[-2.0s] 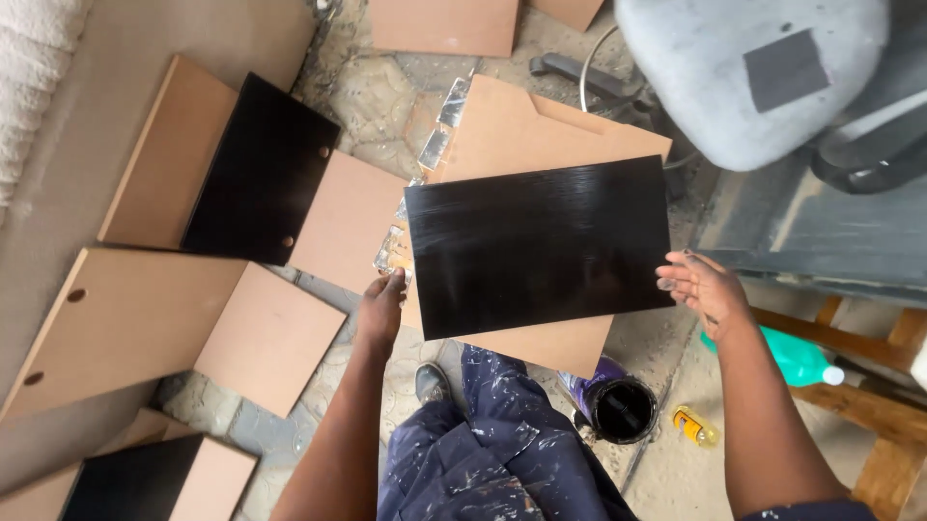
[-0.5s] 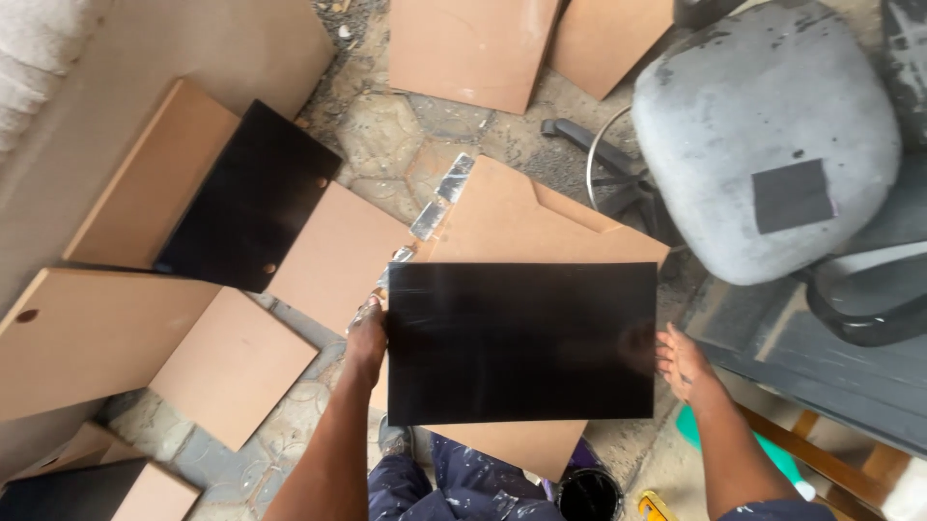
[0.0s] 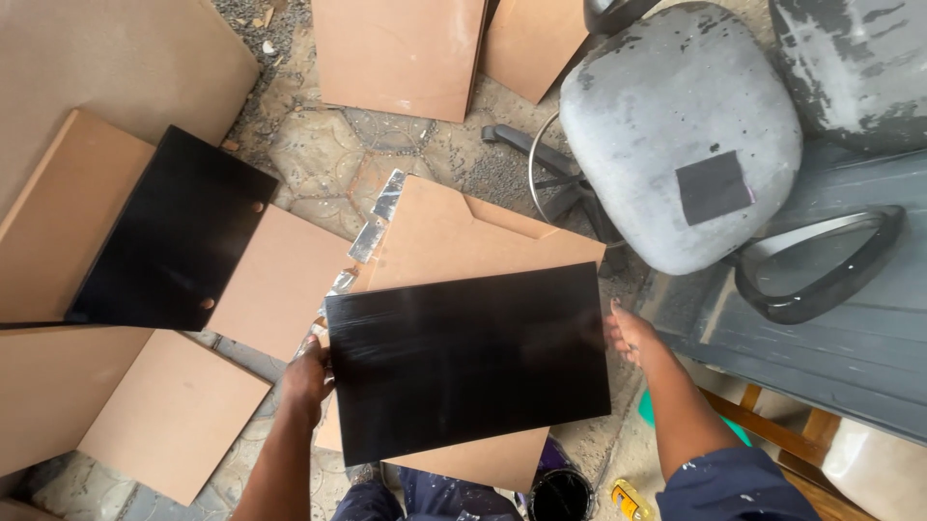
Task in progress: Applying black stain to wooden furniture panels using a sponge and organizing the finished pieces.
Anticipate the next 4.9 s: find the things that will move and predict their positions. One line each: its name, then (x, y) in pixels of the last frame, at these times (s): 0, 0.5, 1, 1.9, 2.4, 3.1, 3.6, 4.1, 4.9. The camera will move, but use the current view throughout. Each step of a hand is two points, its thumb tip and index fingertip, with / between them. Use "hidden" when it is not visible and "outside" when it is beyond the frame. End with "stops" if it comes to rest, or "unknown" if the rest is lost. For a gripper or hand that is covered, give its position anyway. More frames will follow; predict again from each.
plain glossy black panel: (469, 362) (468, 363) (467, 364) (480, 354) (460, 366) outside outside outside (67, 457)
left hand: (313, 335)/(333, 349) (327, 339)/(337, 351) (313, 370)/(324, 352) (328, 336)/(338, 353) (256, 392)/(278, 415) outside outside outside outside
right hand: (611, 297)/(607, 316) (597, 268)/(592, 291) (594, 273)/(591, 291) (615, 294)/(607, 312) (616, 299)/(604, 306) (323, 430)/(324, 422) (166, 439)/(172, 425) (129, 410)/(130, 409) (137, 350)/(139, 341)

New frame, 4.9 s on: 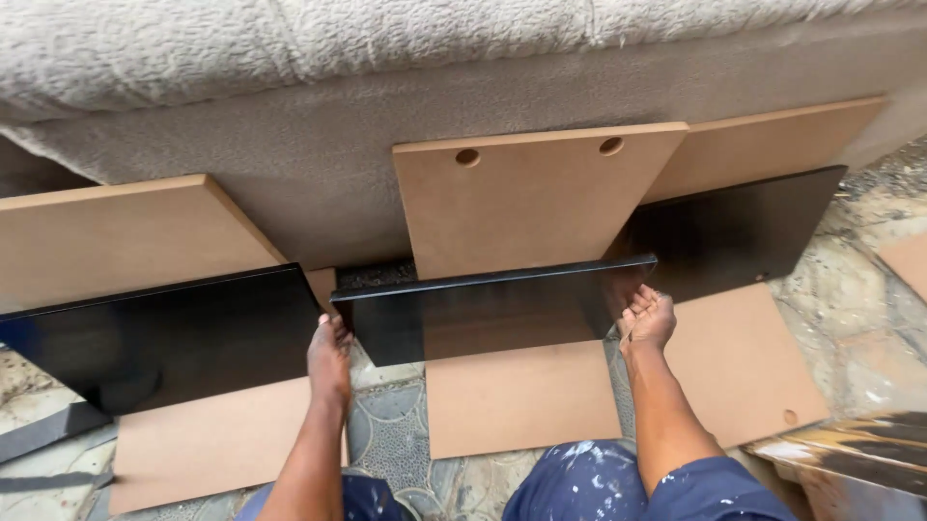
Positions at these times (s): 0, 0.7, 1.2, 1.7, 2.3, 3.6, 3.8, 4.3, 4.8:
plain glossy black panel: (490, 313) (479, 303) (484, 295) (480, 291) (478, 286) stops
left hand: (323, 321)/(343, 317) (324, 294)/(346, 296) (330, 287)/(352, 292) (335, 286)/(347, 290) (341, 280)/(349, 285) (345, 272)/(353, 276) (343, 271)/(353, 275) (372, 288)/(382, 301) (435, 300)/(470, 320)
right hand: (658, 293)/(641, 284) (631, 277)/(613, 275) (628, 272)/(615, 272) (620, 270)/(608, 268) (612, 267)/(608, 261) (611, 263)/(616, 258) (615, 266)/(624, 260) (609, 243)/(598, 246) (456, 308)/(453, 323)

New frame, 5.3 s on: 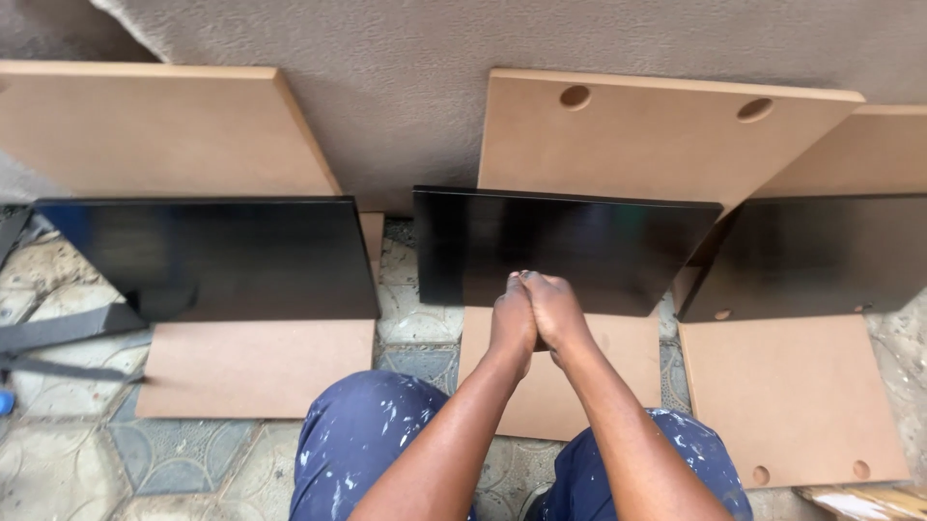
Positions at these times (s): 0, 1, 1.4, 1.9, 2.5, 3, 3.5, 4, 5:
left hand: (519, 272)/(544, 300) (561, 271)/(574, 257) (572, 278)/(579, 287) (574, 266)/(574, 279) (530, 270)/(526, 263) (465, 227)/(477, 218) (442, 220)/(445, 209) (435, 239)/(430, 239) outside
right hand: (511, 276)/(502, 288) (539, 254)/(514, 257) (562, 244)/(520, 245) (505, 269)/(535, 238) (524, 266)/(548, 242) (503, 283)/(517, 259) (503, 276)/(515, 255) (501, 281)/(511, 259) outside

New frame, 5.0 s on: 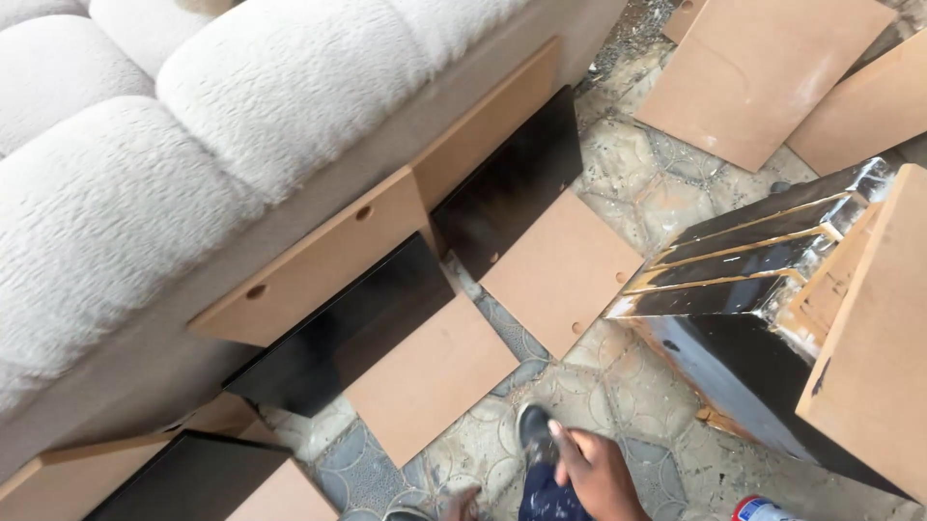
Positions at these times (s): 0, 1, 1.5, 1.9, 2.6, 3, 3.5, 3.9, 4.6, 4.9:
black panel with two hinge holes: (510, 184) (510, 184) (510, 184) (507, 173) (504, 171) (504, 176) (527, 194) (535, 196) (540, 232) (540, 290)
left hand: (473, 484)/(483, 486) (476, 213)/(448, 187) (465, 210)/(449, 182) (463, 210)/(448, 188) (482, 201)/(461, 170) (481, 206)/(462, 179) (518, 198)/(511, 213) (536, 211)/(529, 213) (572, 223)/(557, 239) (610, 302)/(585, 320)
right hand: (554, 421)/(563, 479) (519, 215)/(509, 203) (522, 193)/(514, 168) (517, 193)/(507, 166) (546, 197)/(545, 180) (550, 200)/(549, 184) (564, 200)/(567, 185) (574, 196)/(575, 180) (631, 220)/(636, 206) (698, 273)/(688, 230)

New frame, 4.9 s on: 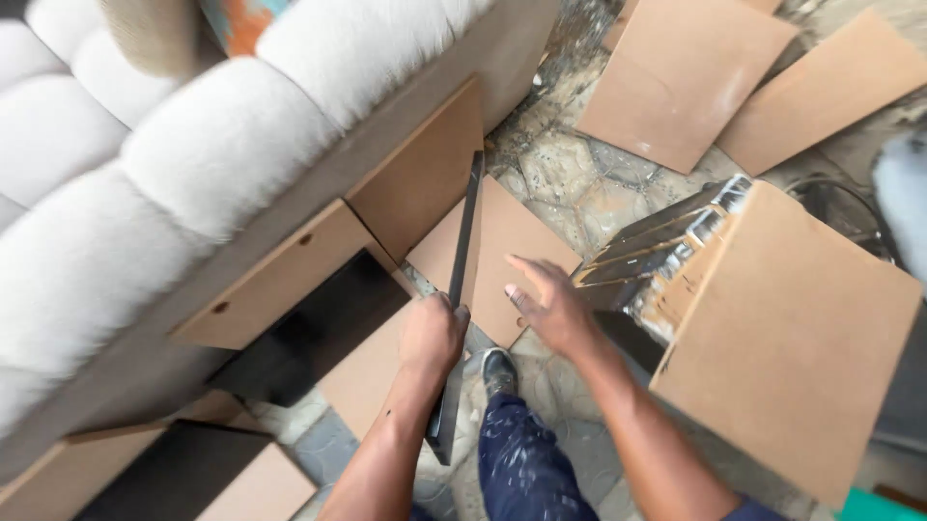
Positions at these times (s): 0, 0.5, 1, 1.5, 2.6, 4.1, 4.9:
black panel with two hinge holes: (458, 297) outside outside outside outside outside outside
left hand: (465, 310)/(451, 324) outside outside outside (926, 340)/(907, 335) (888, 341)/(876, 259) outside
right hand: (509, 289)/(509, 256) (707, 424)/(748, 368) outside outside outside outside outside

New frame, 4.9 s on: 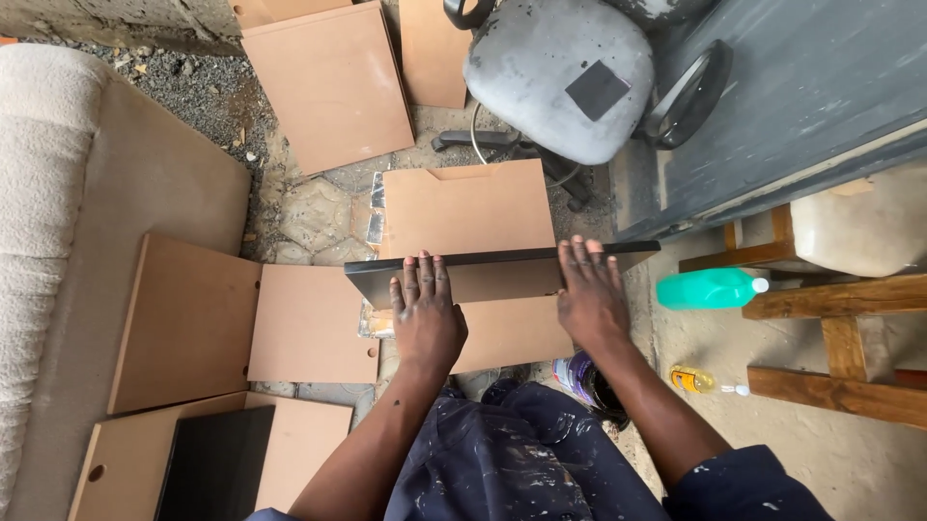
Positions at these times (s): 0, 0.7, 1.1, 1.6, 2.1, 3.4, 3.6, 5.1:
black panel with two hinge holes: (501, 275) (508, 278) (515, 281) (501, 283) (493, 276) (499, 268) (496, 260) (479, 255)
left hand: (453, 311)/(436, 261) (456, 314)/(439, 266) (464, 311)/(439, 266) (380, 290)/(352, 264) (360, 255)/(363, 261) (354, 250)/(352, 250) (354, 237)/(351, 237) (380, 274)/(377, 282)
right hand: (564, 294)/(564, 246) (574, 298)/(583, 251) (556, 309)/(547, 257) (547, 304)/(541, 251) (527, 295)/(539, 247) (633, 267)/(670, 233) (615, 264)/(636, 242) (511, 221)/(499, 223)

